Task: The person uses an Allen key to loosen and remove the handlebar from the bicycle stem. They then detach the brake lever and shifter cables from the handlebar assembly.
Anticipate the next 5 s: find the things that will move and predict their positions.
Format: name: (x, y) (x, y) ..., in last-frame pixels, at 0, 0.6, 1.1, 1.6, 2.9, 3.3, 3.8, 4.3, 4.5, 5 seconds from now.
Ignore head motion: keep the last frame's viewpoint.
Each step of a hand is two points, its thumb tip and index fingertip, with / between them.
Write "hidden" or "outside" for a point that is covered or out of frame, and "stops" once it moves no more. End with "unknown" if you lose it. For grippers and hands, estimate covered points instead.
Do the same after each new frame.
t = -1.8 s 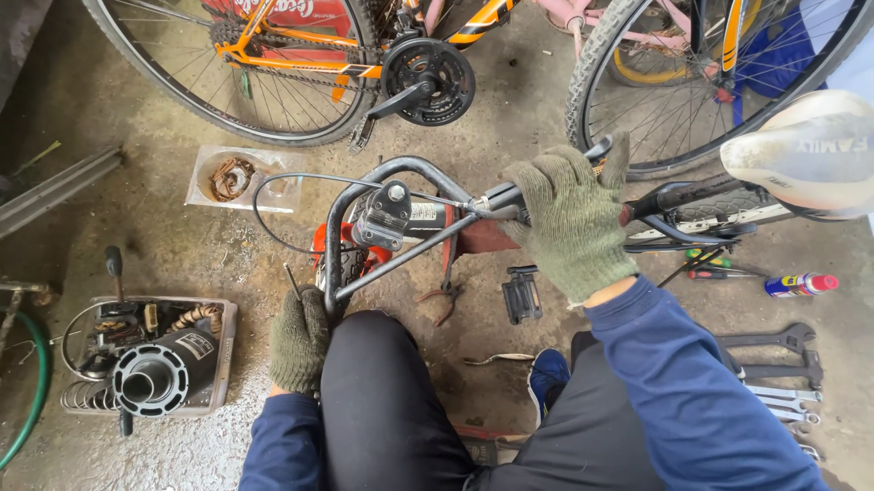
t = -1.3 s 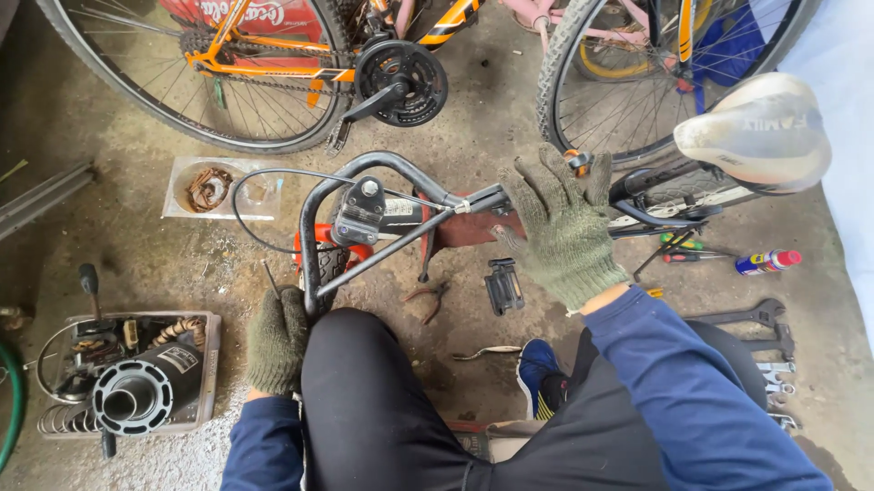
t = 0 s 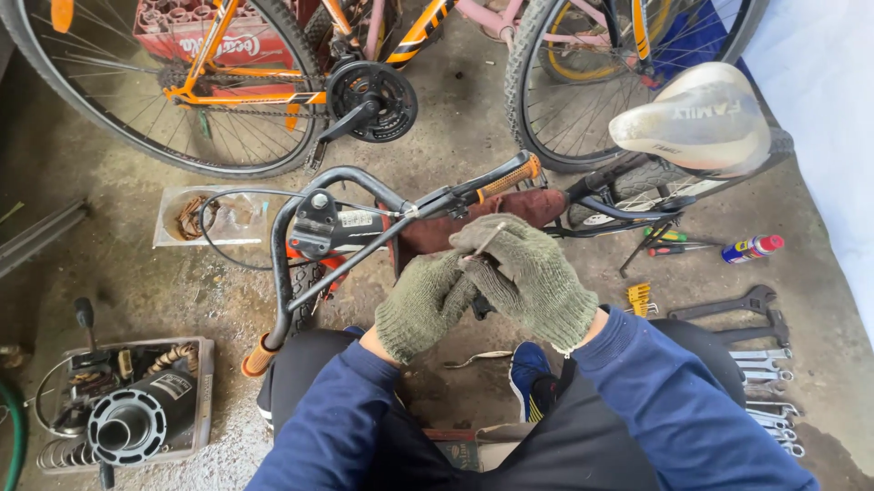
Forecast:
black handlebar with orange grips: (348, 225) (348, 225) (348, 225) (348, 225) (348, 225) (341, 244) (340, 246) (337, 265) (336, 259) (165, 254)
silver Allen key: (483, 244) (532, 223) (537, 264) (526, 316) (403, 329) (560, 184) (584, 139) (671, 201) (654, 199) (302, 299)
left hand: (477, 273)/(476, 281) (480, 271)/(474, 242) (502, 316)/(496, 291) (505, 330)/(509, 300) (358, 322)/(348, 293) (360, 318)/(332, 277) (336, 301)/(330, 280) (333, 318)/(321, 294) (328, 312)/(317, 294) (193, 265)/(187, 263)
right hand: (453, 259)/(458, 226) (530, 213)/(518, 201) (526, 267)/(523, 251) (518, 327)/(507, 325) (434, 346)/(407, 331) (521, 203)/(527, 173) (547, 189)/(555, 158) (567, 201)/(614, 219) (552, 212)/(594, 205) (218, 278)/(173, 234)

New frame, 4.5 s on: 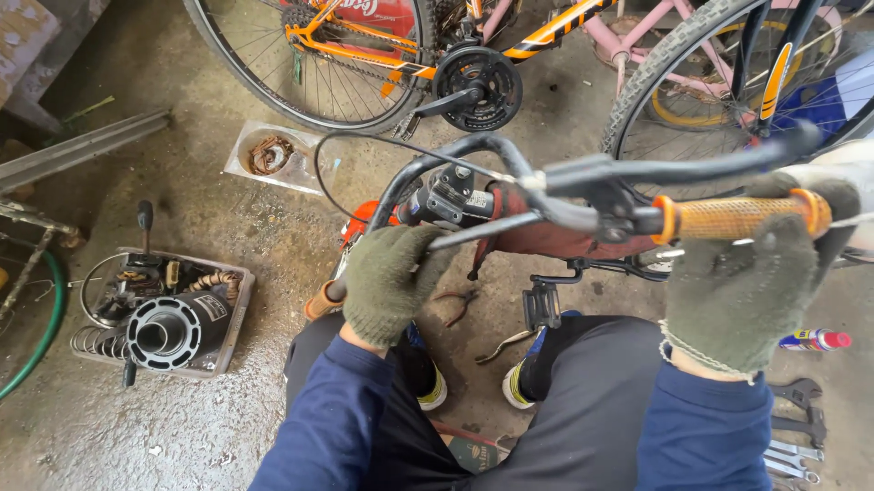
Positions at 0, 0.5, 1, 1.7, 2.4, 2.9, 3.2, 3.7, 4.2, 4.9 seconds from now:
black handlebar with orange grips: (471, 205) (322, 153) (282, 181) (307, 180) (346, 170) (354, 155) (363, 175) (371, 189) (391, 159) (397, 160)
silver Allen key: (840, 224) (480, 221) (261, 336) (396, 251) (324, 269) (316, 295) (343, 324) (462, 250) (467, 237) (465, 262)
left hand: (452, 250)/(447, 230) (322, 175)/(315, 172) (318, 180)/(313, 177) (317, 189)/(310, 196) (370, 164)/(366, 155) (382, 179)/(377, 152) (384, 203)/(375, 166) (384, 207)/(364, 155) (396, 186)/(383, 151) (414, 198)/(407, 171)
right hand: (707, 214)/(772, 214) (404, 181)/(402, 126) (258, 264)/(241, 237) (380, 207)/(388, 160) (358, 244)/(327, 202) (339, 281)/(323, 244) (366, 307)/(348, 284) (448, 253)/(437, 197) (464, 265)/(448, 187) (417, 237)/(421, 203)

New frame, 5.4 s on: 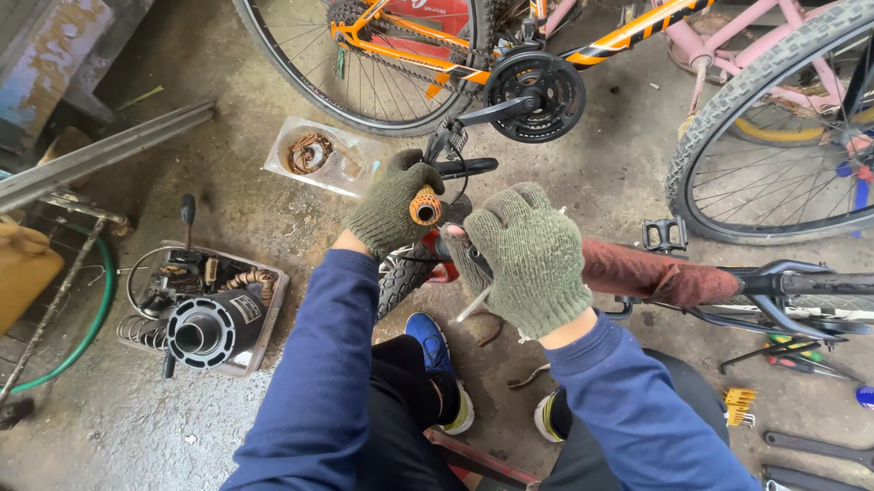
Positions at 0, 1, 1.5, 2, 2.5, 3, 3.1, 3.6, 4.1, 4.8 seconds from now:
black handlebar with orange grips: (432, 173) (425, 179) (421, 204) (428, 198) (442, 198) (440, 194) (440, 194) (422, 159) (406, 152) (449, 207)
silver Allen key: (478, 303) (465, 299) (473, 296) (522, 267) (522, 240) (511, 205) (508, 191) (546, 170) (550, 169) (523, 178)
small bicycle with red-orange fork and white saddle: (628, 271) (634, 277) (651, 276) (653, 280) (665, 273) (656, 261) stops
left hand: (447, 217)/(441, 184) (446, 214)/(426, 195) (399, 248)/(427, 210) (427, 259)/(432, 196) (452, 234)/(452, 193) (455, 219)/(443, 196) (457, 222)/(444, 194) (441, 180)/(425, 169) (415, 155)/(395, 152) (437, 263)/(442, 201)
right hand: (451, 242)/(469, 243) (466, 290)/(459, 244) (494, 300)/(487, 222) (504, 281)/(495, 212) (511, 262)/(509, 207) (518, 272)/(521, 204) (508, 259)/(515, 195) (543, 195)/(548, 178) (550, 192)/(555, 175) (526, 218)/(516, 188)

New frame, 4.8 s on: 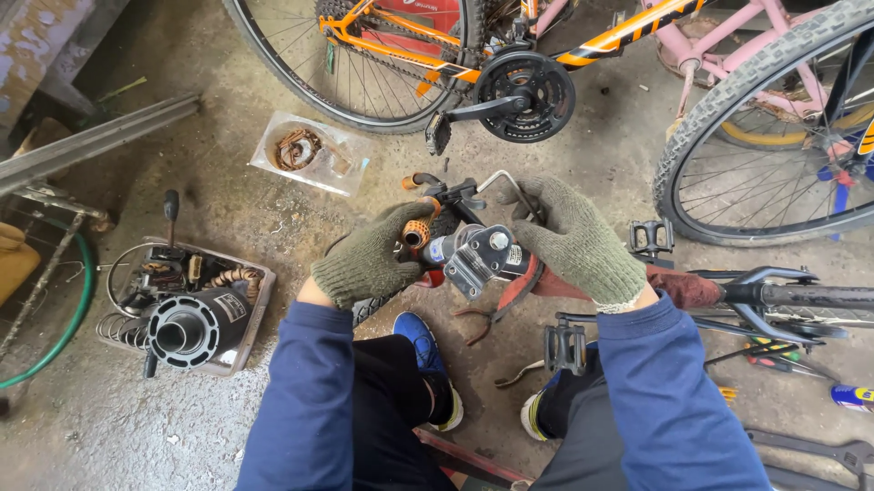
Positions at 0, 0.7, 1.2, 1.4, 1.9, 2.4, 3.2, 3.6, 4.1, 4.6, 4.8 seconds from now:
black handlebar with orange grips: (440, 214) (439, 207) (458, 206) (464, 202) (457, 204) (451, 212) (452, 228) stops
silver Allen key: (513, 187) (508, 173) (498, 189) (494, 194) (491, 191) (503, 189) (528, 215) (539, 227) (543, 224) (553, 231) (549, 232)
small bicycle with red-orange fork and white saddle: (649, 286) (649, 286) (649, 286) (649, 286) (649, 286) (649, 286) (629, 289) (631, 293) (631, 286) (639, 289) (644, 292)
left hand: (427, 271)/(432, 208) (432, 230)/(442, 207) (439, 218)/(462, 209) (458, 206)/(477, 214) (454, 203)/(458, 250) (449, 207)/(447, 239) (395, 325)/(374, 260) (379, 290)/(376, 248) (377, 275)/(383, 255) (374, 279)/(387, 266) (364, 274)/(379, 261)
right hand: (516, 228)/(507, 197) (516, 199)/(514, 187) (507, 208)/(505, 195) (508, 208)/(504, 199) (507, 206)/(507, 198) (515, 204)/(515, 192) (533, 290)/(560, 227) (534, 276)/(545, 234) (538, 274)/(551, 231) (538, 282)/(555, 244) (532, 280)/(551, 247)

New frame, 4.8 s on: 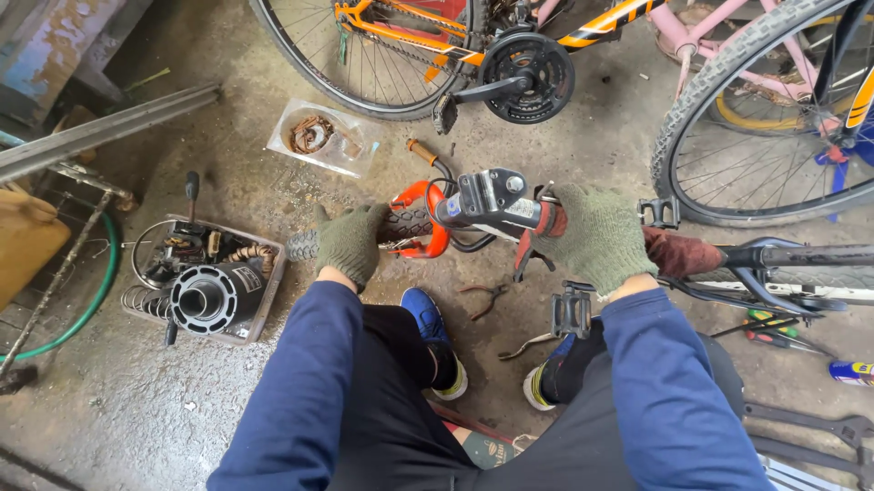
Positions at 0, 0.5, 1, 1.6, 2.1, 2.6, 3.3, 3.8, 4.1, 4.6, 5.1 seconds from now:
black handlebar with orange grips: (464, 232) (464, 232) (464, 232) (464, 232) (464, 232) (464, 232) (461, 189) (484, 153) (492, 135) (493, 92) (501, 100)
silver Allen key: (546, 188) hidden hidden (566, 177) (572, 182) (573, 131) (562, 170) (560, 130) (558, 153) (573, 148) (579, 196)
small bicycle with red-orange fork and white saddle: (635, 243) (637, 238) (636, 232) (641, 227) (644, 228) (598, 190) (591, 158) (595, 173) stops
left hand: (372, 231)/(386, 220) (377, 204)/(387, 191) (374, 196)/(370, 164) (403, 196)/(404, 149) (429, 149)/(437, 134) (479, 133)/(518, 133) (489, 144)/(512, 167) (453, 104)/(457, 115) (448, 163)/(450, 147) (466, 169)/(448, 142) (477, 88)/(497, 122)
right hand: (530, 235)/(548, 202) (533, 234)/(553, 202) (539, 217)/(561, 191) (551, 218)/(566, 171) (546, 209)/(568, 171) (555, 161)/(560, 173) (546, 173)/(554, 190) (549, 153)/(560, 139) (567, 160)/(570, 134) (567, 140)/(590, 111) (584, 147)/(617, 130)

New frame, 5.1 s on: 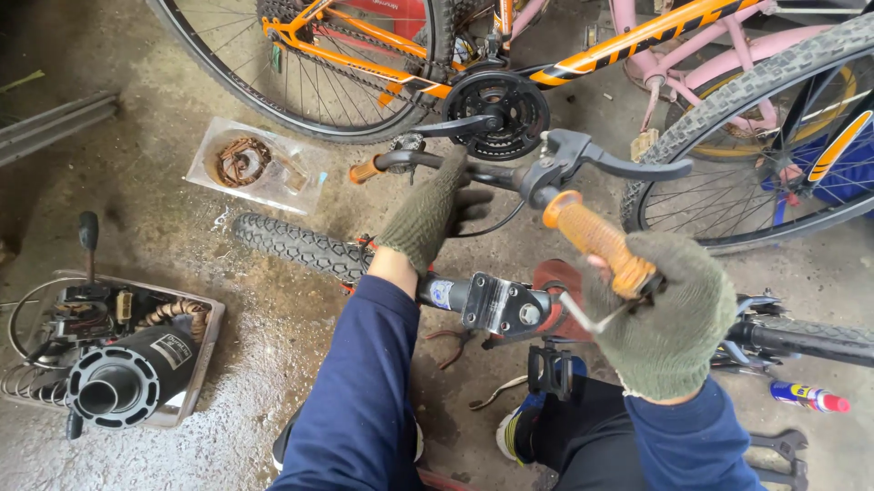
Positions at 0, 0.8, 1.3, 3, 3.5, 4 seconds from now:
black handlebar with orange grips: (485, 172) (343, 89) (365, 64) hidden hidden (576, 184)
silver Allen key: (590, 319) (561, 230) (578, 224) hidden hidden (758, 221)
left hand: (452, 150)/(474, 178) (424, 120)/(406, 119) (382, 179)/(360, 158) (314, 172)/(345, 210) (394, 206)/(391, 184) (353, 304)/(379, 220)
right hand: (594, 257)/(635, 244) (557, 224)/(579, 214) (557, 206)/(588, 215) unknown

